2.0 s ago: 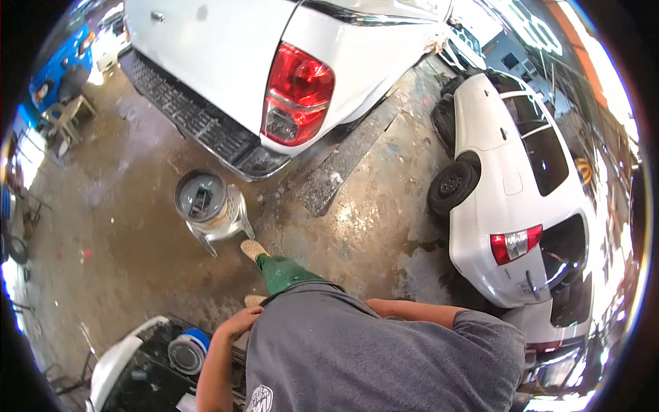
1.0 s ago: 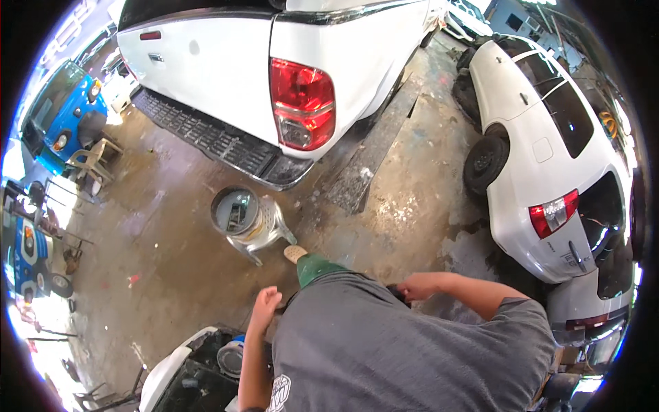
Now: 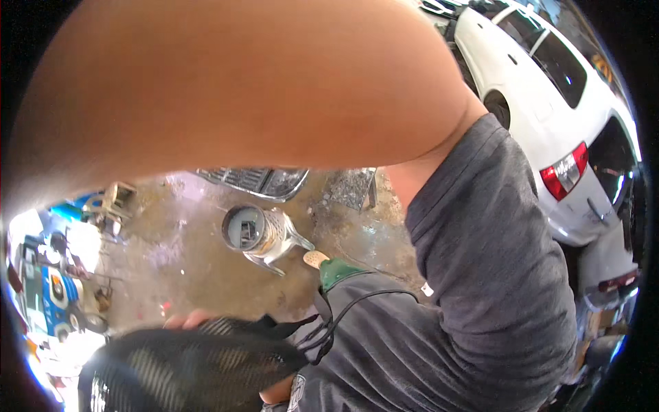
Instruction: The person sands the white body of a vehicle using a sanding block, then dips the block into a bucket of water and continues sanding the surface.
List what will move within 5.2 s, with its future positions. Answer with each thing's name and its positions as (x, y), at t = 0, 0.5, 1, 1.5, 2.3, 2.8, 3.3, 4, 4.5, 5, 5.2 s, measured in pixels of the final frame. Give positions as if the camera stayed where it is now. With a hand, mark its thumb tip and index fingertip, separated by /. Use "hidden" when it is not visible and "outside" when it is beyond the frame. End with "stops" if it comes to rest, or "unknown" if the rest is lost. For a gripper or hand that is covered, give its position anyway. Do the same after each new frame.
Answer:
black mesh waist bag with strap: (185, 369) outside outside outside outside outside (544, 386) outside outside outside outside
left hand: (165, 341)/(139, 286) outside unknown
right hand: (77, 284)/(67, 250) (329, 240)/(329, 235) (354, 261)/(356, 258) (309, 247)/(310, 243) (291, 251)/(290, 253) (301, 291)/(300, 287) (341, 341)/(338, 338) outside outside outside outside

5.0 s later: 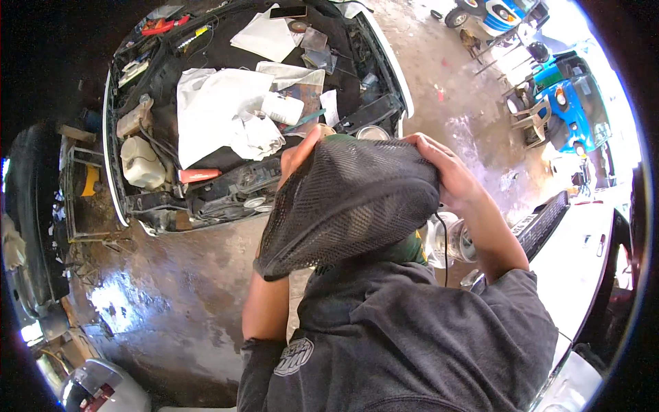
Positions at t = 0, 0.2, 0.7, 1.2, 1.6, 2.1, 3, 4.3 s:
black mesh waist bag with strap: (352, 201) (357, 184) (373, 192) (385, 198) (390, 205) (416, 195) (376, 253) (367, 257)
left hand: (330, 157)/(313, 128) (337, 141)/(329, 119) (258, 188)/(257, 180) (317, 252)/(321, 244) (326, 269)/(328, 253) (311, 216)/(334, 216) (222, 243)/(216, 227) (213, 272)/(214, 253)
right hand: (419, 138)/(395, 143) (426, 139)/(407, 138) (440, 169)/(422, 161) (442, 178)/(427, 166) (442, 193)/(433, 173) (451, 183)/(432, 168) (451, 183)/(433, 179) (238, 258)/(233, 254)

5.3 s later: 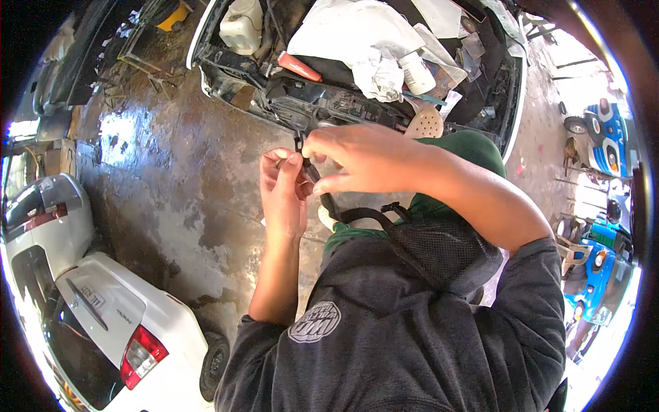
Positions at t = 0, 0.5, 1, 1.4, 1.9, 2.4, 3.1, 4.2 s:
black mesh waist bag with strap: (446, 253) (444, 246) (438, 250) (432, 255) (434, 257) (437, 258) (443, 249) (443, 249)
left hand: (289, 154)/(285, 153) (328, 174)/(316, 145) (337, 193)/(326, 163) (347, 193)/(329, 162) (342, 184)/(326, 154) (337, 181)/(326, 160) (329, 186)/(322, 165) (315, 191)/(306, 176)
right hand: (324, 178)/(318, 153) (333, 157)/(330, 153) (347, 180)/(347, 168) (345, 164)/(345, 160) (340, 156)/(343, 148) (335, 157)/(344, 157) (334, 186)/(350, 166) (330, 144)/(339, 138)

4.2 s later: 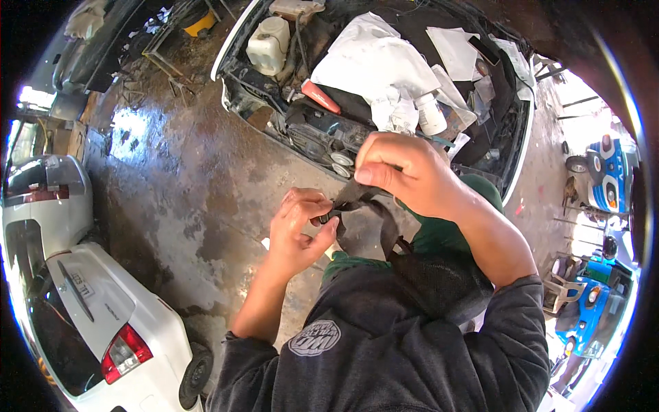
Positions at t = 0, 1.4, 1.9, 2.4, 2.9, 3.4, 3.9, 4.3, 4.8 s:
left hand: (332, 221)/(328, 207) (286, 186)/(288, 166) (351, 205)/(337, 179) (340, 208)/(342, 199) (335, 214)/(322, 187) (327, 195)/(326, 185) (326, 195)/(322, 188) (294, 188)/(299, 184) (296, 181)/(298, 173)
right hand: (357, 183)/(365, 177) (359, 175)/(362, 164) (357, 196)/(352, 188) (364, 204)/(366, 197) (361, 196)/(341, 185) (356, 189)/(349, 179) (359, 204)/(354, 187) (366, 198)/(362, 188) (362, 185)/(348, 178)

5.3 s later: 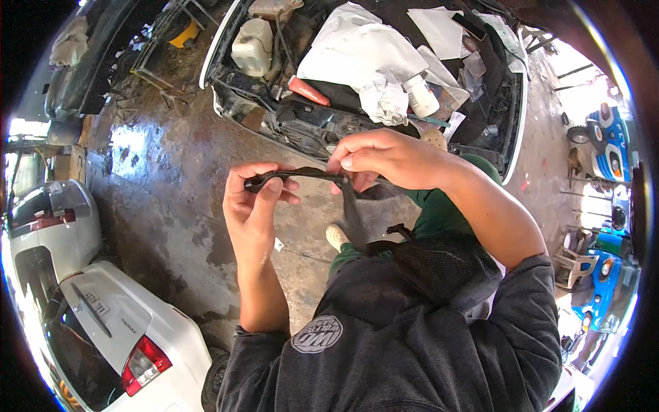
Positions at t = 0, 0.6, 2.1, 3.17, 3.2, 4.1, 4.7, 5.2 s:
left hand: (274, 178)/(270, 165) (313, 184)/(309, 163) (343, 182)/(332, 174) (344, 206)/(345, 196) (341, 202)/(348, 192) (310, 209)/(286, 182) (356, 222)/(345, 197) (344, 243)/(335, 217)
right hand: (341, 167)/(332, 173) (341, 183)/(333, 176) (359, 169)/(353, 163) (367, 163)/(351, 143) (366, 166)/(345, 139) (358, 187)/(364, 182) (361, 197)/(359, 188) (385, 203)/(386, 194)

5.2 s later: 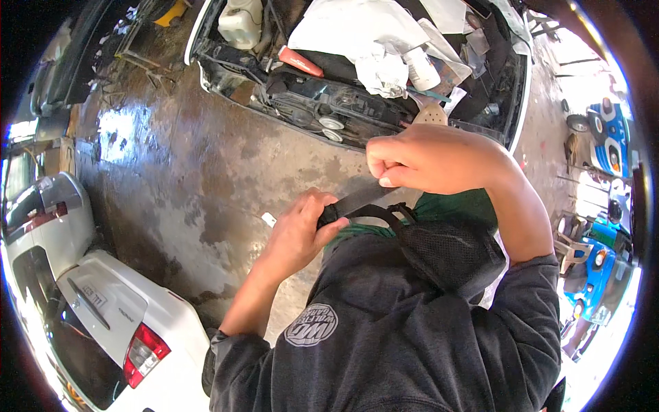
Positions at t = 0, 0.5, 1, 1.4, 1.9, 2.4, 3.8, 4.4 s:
left hand: (341, 224)/(331, 196) (349, 215)/(311, 143) (329, 187)/(303, 168) (263, 170)/(254, 161) (296, 182)/(288, 158) (349, 202)/(331, 174) (301, 239)/(292, 226) (286, 236)/(283, 214)
right hand: (387, 183)/(388, 173) (345, 207)/(352, 186) (341, 176)/(353, 164) (352, 173)/(367, 165) (360, 179)/(372, 171) (354, 183)/(368, 176) (358, 212)/(369, 205) (338, 205)/(296, 184)

